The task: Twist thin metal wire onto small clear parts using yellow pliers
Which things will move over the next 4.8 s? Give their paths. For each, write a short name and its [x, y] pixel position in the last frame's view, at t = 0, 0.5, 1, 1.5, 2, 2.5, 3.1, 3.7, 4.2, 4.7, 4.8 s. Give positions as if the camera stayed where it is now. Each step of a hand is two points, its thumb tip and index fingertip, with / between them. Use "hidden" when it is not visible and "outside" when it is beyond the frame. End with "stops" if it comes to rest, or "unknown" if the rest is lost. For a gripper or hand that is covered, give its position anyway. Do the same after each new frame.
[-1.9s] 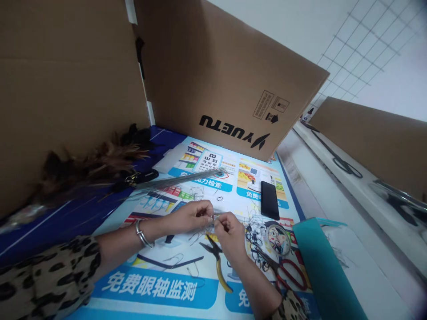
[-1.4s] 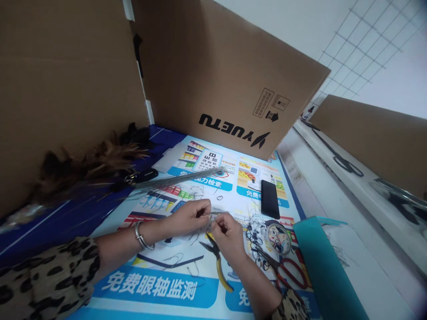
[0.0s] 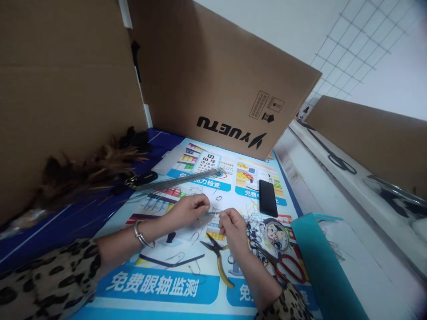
yellow-handled pliers: [218, 252] [218, 252] [218, 252] [218, 252] [219, 250] [220, 245] [224, 241] [231, 231] [222, 224] stops
small clear part with thin wire: [212, 214] [210, 216] [209, 216] [205, 211] [203, 208] [202, 208] [201, 208] [199, 207] [204, 225] [205, 226] [207, 227]
left hand: [208, 208]/[208, 211] [209, 207]/[208, 209] [209, 207]/[207, 209] [203, 207]/[203, 209] [202, 204]/[204, 207] [202, 204]/[203, 206] [203, 202]/[203, 205] [200, 200]/[200, 203] [204, 217]/[203, 221] [200, 224]/[206, 218] [202, 223]/[207, 217]
right hand: [224, 213]/[222, 219] [213, 228]/[216, 209] [217, 222]/[218, 210] [225, 215]/[222, 211] [214, 268]/[220, 237] [222, 267]/[223, 250] [232, 248]/[226, 240] [228, 236]/[227, 233] [213, 231]/[214, 233] stops

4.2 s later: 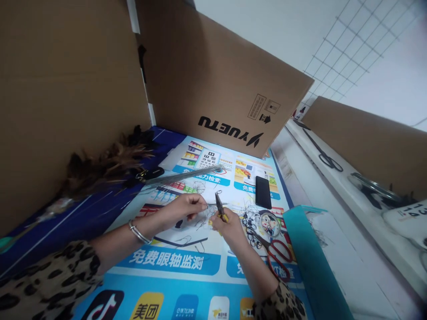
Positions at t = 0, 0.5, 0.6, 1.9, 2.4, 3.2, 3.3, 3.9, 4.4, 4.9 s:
yellow-handled pliers: [222, 213] [222, 214] [223, 215] [224, 213] [221, 242] [219, 235] [222, 232] [222, 230] [214, 245] [222, 238]
small clear part with thin wire: [207, 212] [208, 214] [209, 214] [192, 206] stops
left hand: [207, 206]/[206, 210] [203, 212]/[208, 208] [205, 212]/[209, 207] [190, 201]/[190, 203] stops
right hand: [214, 217]/[215, 219] [215, 220]/[214, 220] [216, 219]/[215, 219] [220, 216]/[219, 218] [219, 240]/[230, 246] [217, 236]/[225, 242] [218, 233]/[227, 240] [220, 230]/[227, 235] [211, 243]/[223, 249] [222, 236]/[230, 248]

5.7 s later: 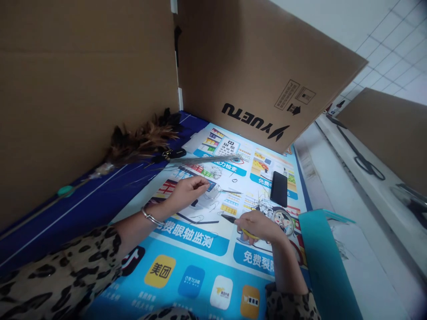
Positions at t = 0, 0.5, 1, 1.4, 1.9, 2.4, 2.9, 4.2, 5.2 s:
yellow-handled pliers: [237, 222] [244, 213] [243, 211] [242, 211] [247, 204] [236, 198] [234, 203] [233, 207] [236, 200]
small clear part with thin wire: [210, 191] [210, 194] [211, 195] [211, 195] [214, 198] [219, 198] [216, 200] [218, 205] [216, 202]
left hand: [208, 186]/[208, 188] [208, 187]/[208, 189] [209, 187]/[210, 188] [209, 189]/[209, 189] [212, 192]/[212, 195] [214, 198]/[215, 200] [214, 196]/[214, 201] [214, 203]/[212, 207] [212, 195]/[209, 201]
right hand: [238, 221]/[239, 232] [242, 214]/[247, 217] [239, 213]/[246, 212] [238, 217]/[245, 213] [243, 207]/[249, 205] [232, 200]/[239, 197] [229, 204]/[233, 201] [228, 208]/[229, 214] [231, 200]/[231, 207]

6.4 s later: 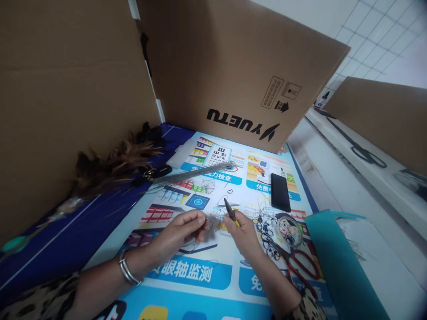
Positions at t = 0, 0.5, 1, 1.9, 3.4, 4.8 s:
yellow-handled pliers: [234, 217] [233, 218] [232, 219] [229, 223] [233, 219] [221, 230]
small clear part with thin wire: [211, 223] [212, 223] [212, 221] [210, 220] [212, 227] [203, 235]
left hand: [206, 217]/[207, 227] [207, 219]/[207, 225] [207, 219]/[207, 221] [204, 216]/[206, 216] [206, 223]/[207, 224] [206, 226]/[204, 232]
right hand: [227, 218]/[226, 222] [227, 219]/[227, 225] [225, 219]/[224, 222] [222, 222]/[224, 228] [226, 221]/[227, 228] [214, 233]/[217, 243]

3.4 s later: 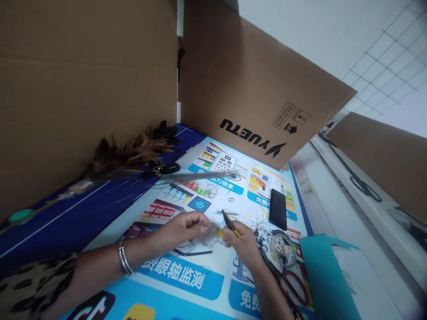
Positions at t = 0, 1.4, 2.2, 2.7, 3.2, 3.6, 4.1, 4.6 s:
yellow-handled pliers: [232, 228] [220, 237] [220, 236] [219, 234] [220, 237] [224, 240] [219, 238] [220, 240]
small clear part with thin wire: [213, 232] [203, 239] [203, 228] stops
left hand: [208, 227]/[208, 229] [209, 230]/[204, 236] [201, 223]/[199, 224] [196, 223]/[197, 225] [198, 224]/[198, 228] [198, 222]/[197, 227] [196, 223]/[197, 228] [200, 224]/[202, 229]
right hand: [226, 229]/[225, 236] [213, 239]/[214, 250] [216, 235]/[216, 234] [215, 237]/[219, 232] [217, 238]/[222, 237] [220, 241]/[225, 238] [215, 241]/[222, 239] [216, 241]/[222, 238]

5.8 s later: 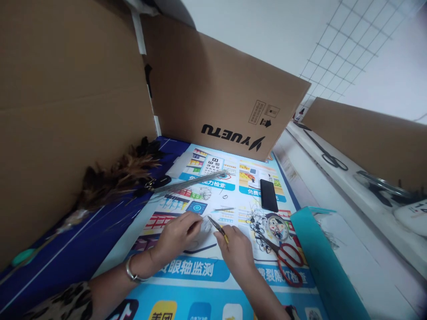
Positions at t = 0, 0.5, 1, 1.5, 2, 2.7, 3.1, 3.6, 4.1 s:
yellow-handled pliers: [223, 233] [228, 228] [228, 231] [231, 230] [232, 230] [236, 232] [235, 230] [238, 224] [232, 225]
left hand: [200, 222]/[203, 222] [199, 216]/[201, 214] [199, 226]/[203, 222] [199, 229]/[203, 225] [199, 229]/[202, 226] [203, 235]/[205, 226] [204, 235]/[208, 224] [203, 231]/[206, 220] [200, 226]/[204, 213]
right hand: [219, 233]/[223, 232] [225, 231]/[229, 229] [224, 234]/[229, 231] [227, 233]/[231, 230] [229, 233]/[232, 229] [233, 233]/[235, 229] [231, 233]/[235, 229] [235, 228]/[239, 225] [229, 228]/[234, 225]

